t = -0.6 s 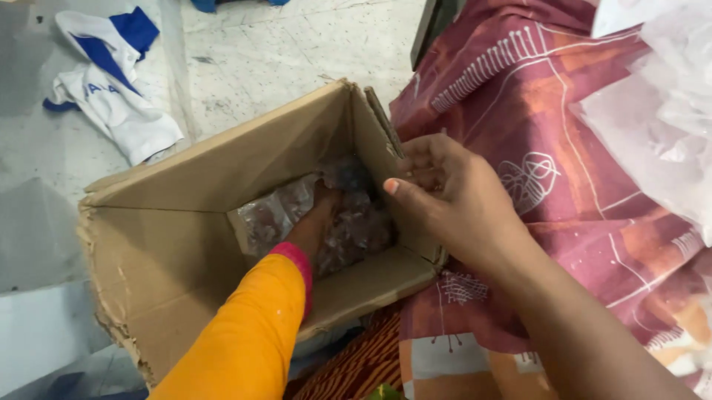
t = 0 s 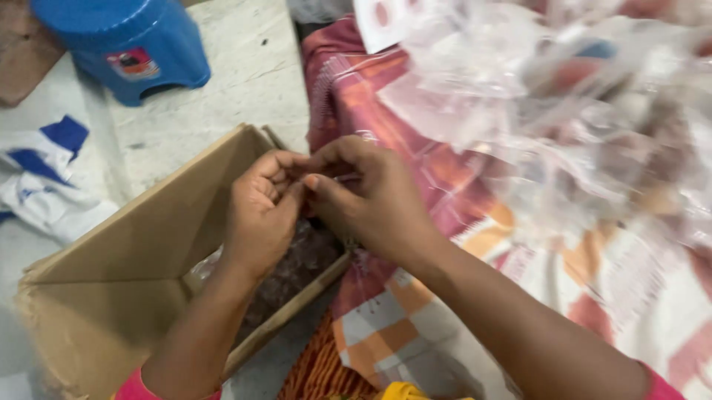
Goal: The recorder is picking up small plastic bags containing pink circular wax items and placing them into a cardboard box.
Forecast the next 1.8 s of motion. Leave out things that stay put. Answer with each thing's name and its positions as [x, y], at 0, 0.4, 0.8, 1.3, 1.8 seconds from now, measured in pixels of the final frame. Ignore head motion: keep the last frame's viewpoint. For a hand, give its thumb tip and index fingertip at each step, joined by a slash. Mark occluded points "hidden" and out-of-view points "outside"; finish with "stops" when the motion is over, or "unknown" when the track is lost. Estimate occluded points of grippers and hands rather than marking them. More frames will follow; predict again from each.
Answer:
small clear zip bag of pale wax pieces: hidden [657, 195] [657, 195] outside [657, 238]
left hand: [314, 177]/[320, 169] [688, 261]/[689, 237] [707, 191]/outside outside [669, 257]/[662, 223]
right hand: [317, 181]/[319, 169] [706, 256]/[692, 245] [689, 223]/[691, 226] outside [710, 268]/outside

